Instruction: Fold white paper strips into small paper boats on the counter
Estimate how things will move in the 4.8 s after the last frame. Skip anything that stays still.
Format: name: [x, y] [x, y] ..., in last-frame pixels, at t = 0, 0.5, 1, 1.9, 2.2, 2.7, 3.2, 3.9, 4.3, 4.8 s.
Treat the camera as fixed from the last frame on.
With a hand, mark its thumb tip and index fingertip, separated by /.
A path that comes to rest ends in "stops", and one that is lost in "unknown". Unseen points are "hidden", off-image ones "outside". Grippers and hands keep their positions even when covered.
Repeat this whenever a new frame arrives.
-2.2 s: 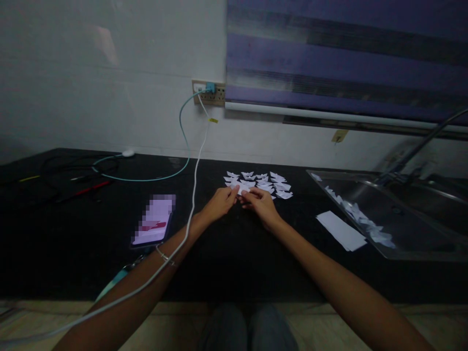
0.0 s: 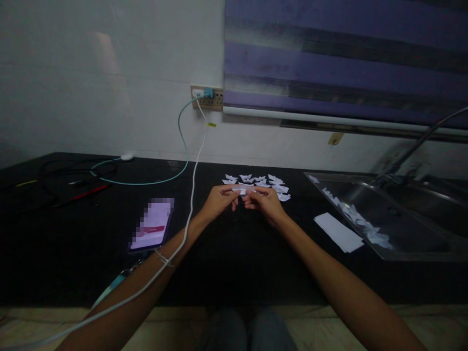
left hand: [242, 191]/[242, 195] [241, 192]/[243, 189] [241, 190]/[243, 191] [241, 190]/[242, 191] [239, 189]/[241, 190] [238, 191]/[239, 191] [239, 192]/[236, 190] [242, 202]/[242, 197] [240, 189]/[234, 200] [240, 191]/[239, 189]
right hand: [246, 191]/[244, 192] [247, 192]/[245, 190] [247, 189]/[246, 190] [249, 189]/[250, 184] [249, 191]/[250, 188] [246, 196]/[244, 195] [246, 197]/[243, 194] [247, 200]/[244, 191] [247, 194]/[245, 193] [243, 196]/[243, 198]

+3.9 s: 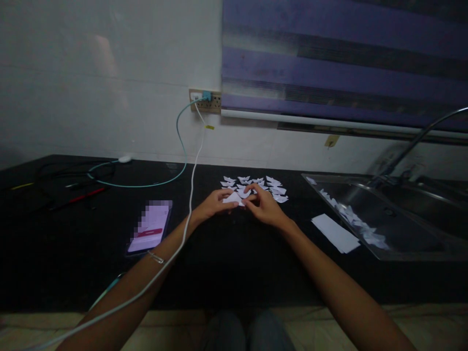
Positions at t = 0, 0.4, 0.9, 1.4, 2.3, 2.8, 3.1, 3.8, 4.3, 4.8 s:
small folded white paper boat: [235, 199] [236, 193] [235, 193] [239, 189] [239, 191] [238, 192] [240, 192] [240, 192] [240, 202] [240, 200]
left hand: [240, 204]/[240, 199] [238, 191]/[232, 202] [237, 193]/[237, 191] [233, 189]/[233, 186] [234, 192]/[232, 191] [233, 192]/[231, 192] [235, 192]/[231, 185] [232, 189]/[232, 189] [239, 197]/[239, 190] [240, 195]/[235, 192]
right hand: [244, 202]/[242, 193] [245, 196]/[243, 195] [241, 198]/[241, 199] [245, 192]/[246, 194] [247, 194]/[245, 196] [245, 195]/[245, 197] [243, 195]/[244, 198] [241, 197]/[245, 188] stops

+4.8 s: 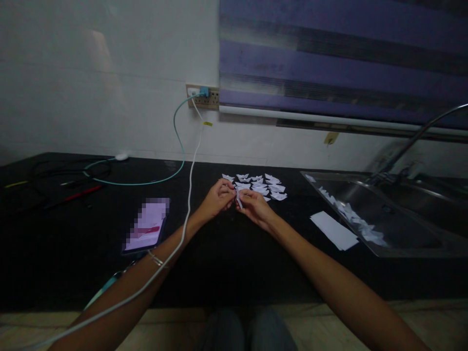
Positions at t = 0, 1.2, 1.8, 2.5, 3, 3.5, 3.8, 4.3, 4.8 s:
left hand: [238, 193]/[234, 190] [235, 196]/[237, 193] [235, 194]/[240, 190] [240, 188]/[236, 189] [238, 190]/[233, 208] [237, 194]/[238, 206] [240, 196]/[240, 206] [236, 199]/[239, 204] [242, 202]/[240, 207]

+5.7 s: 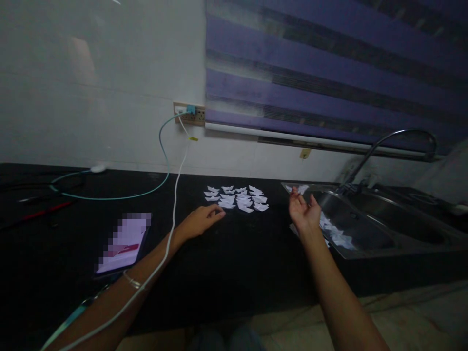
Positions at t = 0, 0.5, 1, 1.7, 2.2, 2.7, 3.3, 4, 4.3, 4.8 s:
small folded white paper boat: [302, 189] hidden hidden hidden hidden [301, 212] stops
white paper strip: [307, 236] [307, 236] [307, 237] [291, 202] [212, 213] [217, 208] stops
left hand: [224, 215]/[224, 215] [223, 218]/[222, 221] [222, 219]/[221, 223] [222, 210]/[222, 217] [215, 201]/[226, 207] [221, 206]/[223, 205] [218, 204]/[221, 207] stops
right hand: [303, 192]/[297, 189] [294, 223]/[297, 219] [293, 225]/[292, 218] [297, 187]/[292, 184] [219, 202]/[216, 186] [231, 191]/[229, 192] [221, 205]/[222, 209] [225, 198]/[230, 212] [229, 194]/[229, 211] [221, 203]/[225, 213]

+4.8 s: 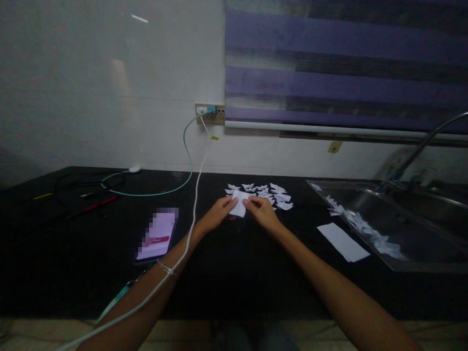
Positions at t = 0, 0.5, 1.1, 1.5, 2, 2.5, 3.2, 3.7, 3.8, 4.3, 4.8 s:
left hand: [241, 200]/[243, 205] [237, 196]/[236, 211] [240, 200]/[237, 208] [236, 202]/[236, 198] [233, 195]/[236, 197] [239, 199]/[238, 210] [240, 206]/[235, 219] [241, 211]/[233, 221] [240, 209]/[233, 220] [239, 208]/[238, 214] [240, 207]/[240, 213]
right hand: [243, 200]/[247, 210] [242, 200]/[244, 210] [246, 198]/[248, 207] [245, 199]/[246, 207] [244, 203]/[241, 200] [246, 198]/[241, 197] [241, 209]/[239, 210] [241, 213]/[240, 203] [239, 217]/[239, 197] [239, 220]/[234, 206] [240, 215]/[235, 203]

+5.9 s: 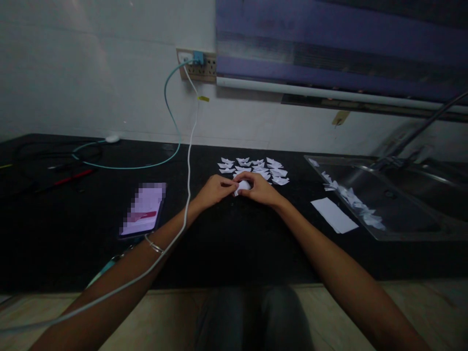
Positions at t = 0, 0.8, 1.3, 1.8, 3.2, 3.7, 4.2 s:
left hand: [238, 186]/[237, 193] [237, 182]/[237, 189] [236, 179]/[238, 183] [241, 177]/[241, 183] [234, 175]/[234, 185] [236, 177]/[232, 186] [239, 178]/[232, 189]
right hand: [238, 192]/[234, 183] [237, 190]/[231, 178] [240, 182]/[235, 181] [240, 175]/[241, 176] [239, 176]/[239, 172] [239, 183]/[230, 184] [238, 188]/[230, 189]

